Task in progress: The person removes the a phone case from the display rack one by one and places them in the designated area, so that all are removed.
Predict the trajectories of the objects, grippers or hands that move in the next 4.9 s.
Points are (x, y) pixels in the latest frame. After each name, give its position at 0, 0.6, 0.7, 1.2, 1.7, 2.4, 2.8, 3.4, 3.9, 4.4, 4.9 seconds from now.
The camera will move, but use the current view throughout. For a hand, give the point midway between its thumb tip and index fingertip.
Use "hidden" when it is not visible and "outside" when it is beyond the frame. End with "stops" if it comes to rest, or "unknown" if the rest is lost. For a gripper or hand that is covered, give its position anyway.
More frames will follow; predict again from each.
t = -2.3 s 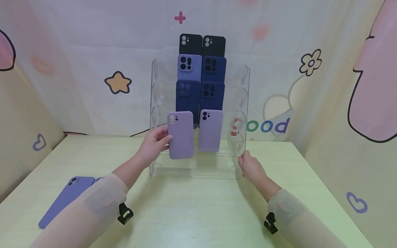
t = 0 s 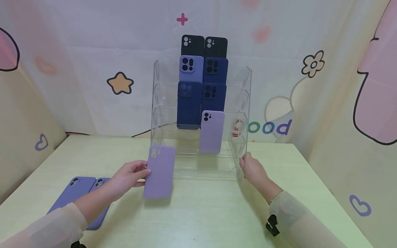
light purple phone case: (159, 172) (153, 181) (152, 183) (146, 190) (141, 195) (134, 203) (133, 204) (134, 203) (129, 203) (125, 203) (124, 204)
left hand: (157, 166) (152, 173) (151, 174) (147, 180) (141, 185) (138, 185) (136, 184) (150, 211) (145, 210) (142, 204) (143, 173)

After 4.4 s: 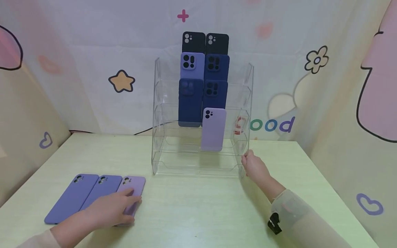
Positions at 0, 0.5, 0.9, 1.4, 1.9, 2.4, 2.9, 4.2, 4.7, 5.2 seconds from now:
light purple phone case: (213, 130) (213, 130) (213, 130) (213, 130) (213, 130) (213, 130) (214, 130) (206, 133) (203, 146) (198, 153)
left hand: (144, 202) (144, 170) (160, 162) (183, 154) (199, 140) (203, 134) (206, 133) (199, 138) (195, 149) (191, 157)

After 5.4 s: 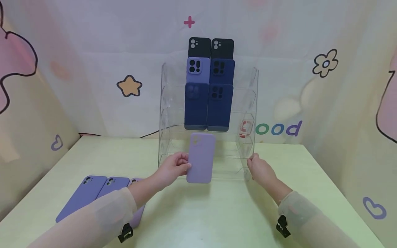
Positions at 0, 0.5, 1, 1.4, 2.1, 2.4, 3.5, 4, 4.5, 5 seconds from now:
light purple phone case: (201, 158) (196, 169) (189, 172) (182, 181) (173, 191) (170, 194) (161, 205) (161, 205) (157, 203) (157, 203)
left hand: (194, 161) (188, 170) (183, 173) (177, 181) (168, 191) (167, 193) (159, 197) (172, 217) (168, 214) (167, 214)

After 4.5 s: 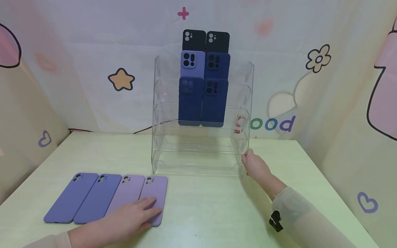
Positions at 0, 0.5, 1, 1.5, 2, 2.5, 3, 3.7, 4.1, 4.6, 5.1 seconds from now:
navy blue phone case: (191, 101) (191, 101) (191, 101) (191, 101) (191, 101) (191, 101) (192, 102) (190, 95) (191, 100) (190, 112) (192, 129)
left hand: (162, 211) (161, 211) (161, 168) (175, 138) (182, 119) (182, 105) (185, 105) (184, 102) (187, 104) (185, 116) (186, 130)

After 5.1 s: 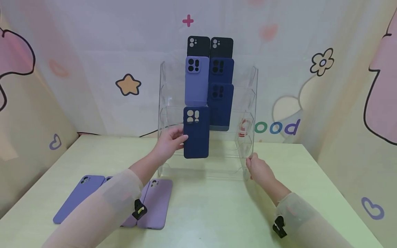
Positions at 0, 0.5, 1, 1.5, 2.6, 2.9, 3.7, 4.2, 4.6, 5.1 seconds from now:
navy blue phone case: (196, 132) (200, 147) (199, 166) (198, 180) (188, 195) (186, 202) (181, 205) stops
left hand: (191, 133) (193, 147) (193, 163) (192, 175) (184, 179) (185, 185) (186, 191) (183, 212) (180, 211) (179, 212)

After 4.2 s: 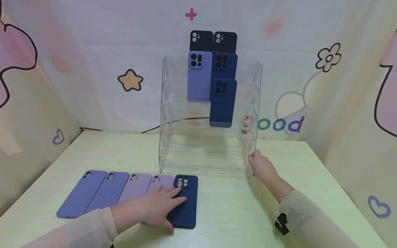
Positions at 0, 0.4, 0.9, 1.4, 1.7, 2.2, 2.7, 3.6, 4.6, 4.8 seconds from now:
left hand: (185, 209) (182, 208) (181, 208) (183, 205) (176, 157) (168, 147) (167, 149) (168, 151) (170, 148) (171, 147)
right hand: (249, 155) (249, 155) (250, 155) (250, 155) (249, 155) (251, 150) (248, 115) (229, 108) (232, 106) (235, 105)

